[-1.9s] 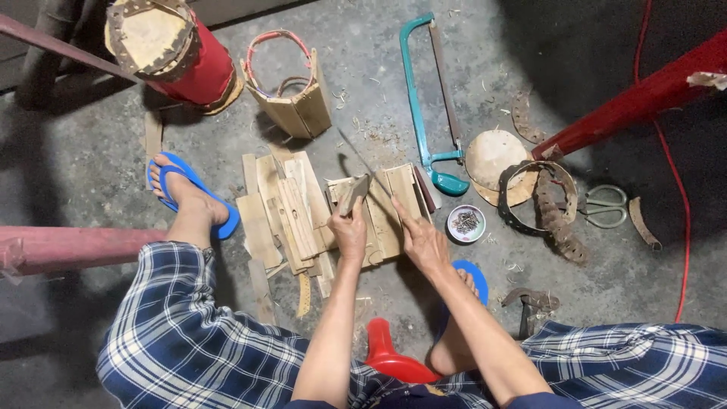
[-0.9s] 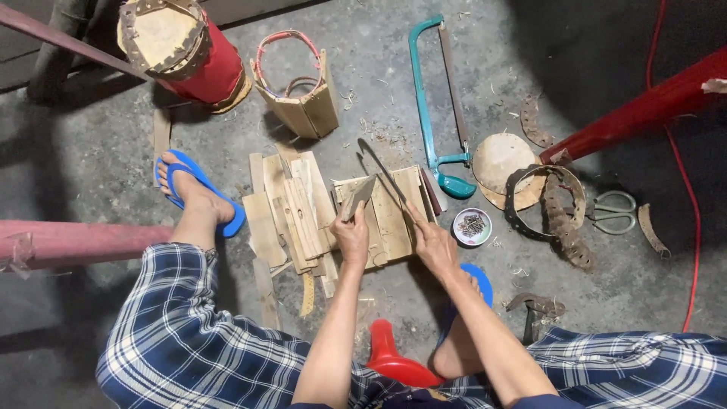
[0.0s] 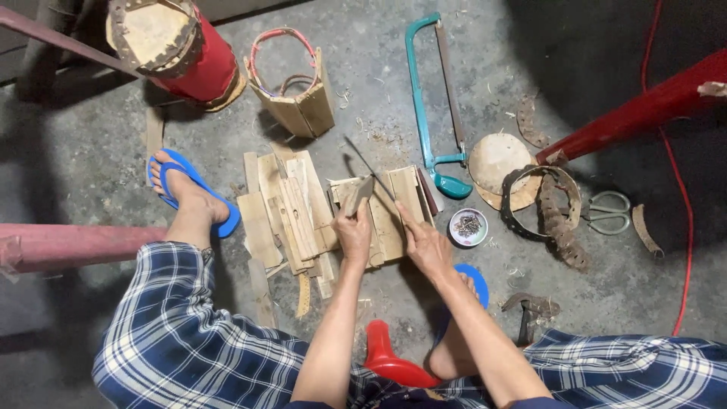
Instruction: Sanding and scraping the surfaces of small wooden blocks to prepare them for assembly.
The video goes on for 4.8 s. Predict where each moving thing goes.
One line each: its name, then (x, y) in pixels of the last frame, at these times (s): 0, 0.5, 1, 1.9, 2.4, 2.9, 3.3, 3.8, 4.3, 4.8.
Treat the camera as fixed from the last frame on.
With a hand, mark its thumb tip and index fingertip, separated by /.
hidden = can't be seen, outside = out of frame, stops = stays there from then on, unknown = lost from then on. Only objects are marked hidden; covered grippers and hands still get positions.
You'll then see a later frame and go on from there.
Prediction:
long metal knife: (374, 174) (380, 178) (369, 166) (368, 168) (384, 181) (383, 182) (386, 187) (382, 178) (377, 172) (370, 158)

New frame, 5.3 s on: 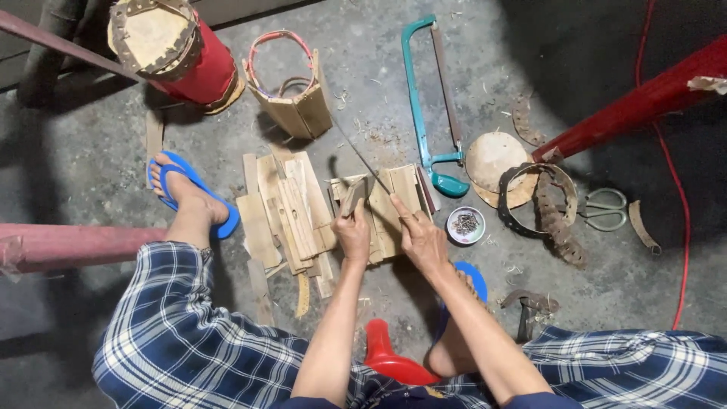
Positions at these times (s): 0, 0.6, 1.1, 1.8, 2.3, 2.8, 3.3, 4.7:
small wooden slat: (354, 199) (358, 193) (359, 194) (362, 190) stops
long metal knife: (363, 160) (384, 176) (379, 174) (379, 173) (391, 166) (392, 162) (385, 149) (371, 147)
left hand: (365, 197)/(359, 192) (361, 200)/(353, 194) (370, 195)/(355, 184) (362, 201)/(361, 178) (364, 201)/(366, 183) (362, 200)/(365, 183) (364, 200)/(369, 182) (366, 200)/(371, 185)
right hand: (404, 220)/(392, 197) (415, 225)/(405, 205) (411, 227)/(401, 204) (410, 226)/(398, 203) (420, 220)/(410, 194) (423, 218)/(413, 194) (420, 214)/(411, 189) (409, 213)/(400, 189)

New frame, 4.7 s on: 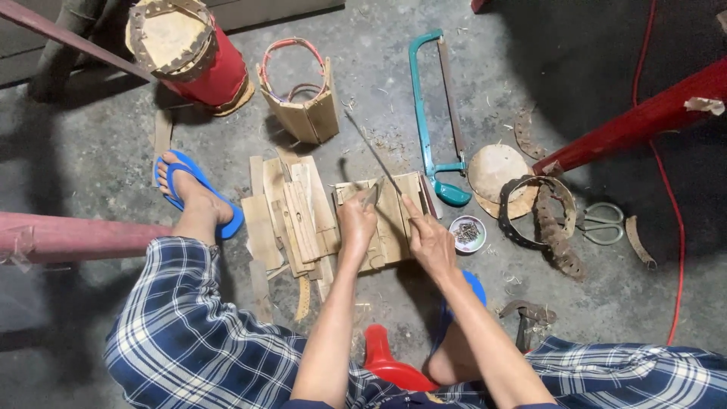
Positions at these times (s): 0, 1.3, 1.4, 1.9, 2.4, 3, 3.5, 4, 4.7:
long metal knife: (376, 157) (376, 170) (372, 153) (370, 158) (375, 176) (381, 166) (385, 163) (399, 143) (391, 172)
right hand: (412, 222)/(403, 198) (411, 227)/(400, 204) (410, 220)/(400, 195) (407, 223)/(398, 199) (407, 228)/(396, 207) (411, 223)/(402, 201) (417, 224)/(408, 198) (431, 216)/(424, 189) (422, 230)/(413, 208)

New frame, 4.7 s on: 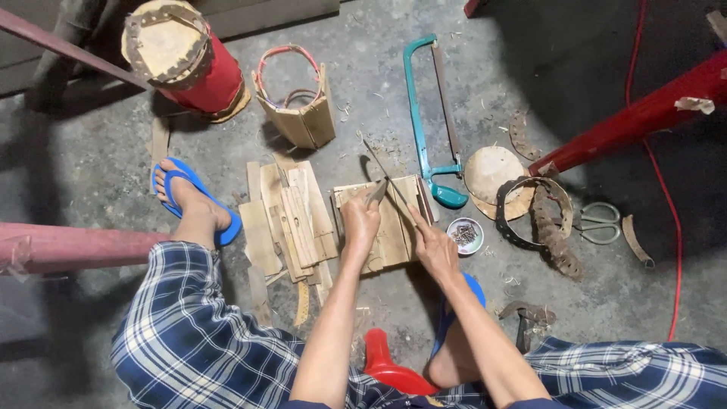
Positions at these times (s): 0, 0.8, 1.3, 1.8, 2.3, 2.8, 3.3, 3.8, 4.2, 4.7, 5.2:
long metal knife: (386, 174) (390, 183) (402, 186) (397, 179) (385, 166) (387, 165) (393, 187) (398, 183) (389, 181) (390, 180) (387, 174)

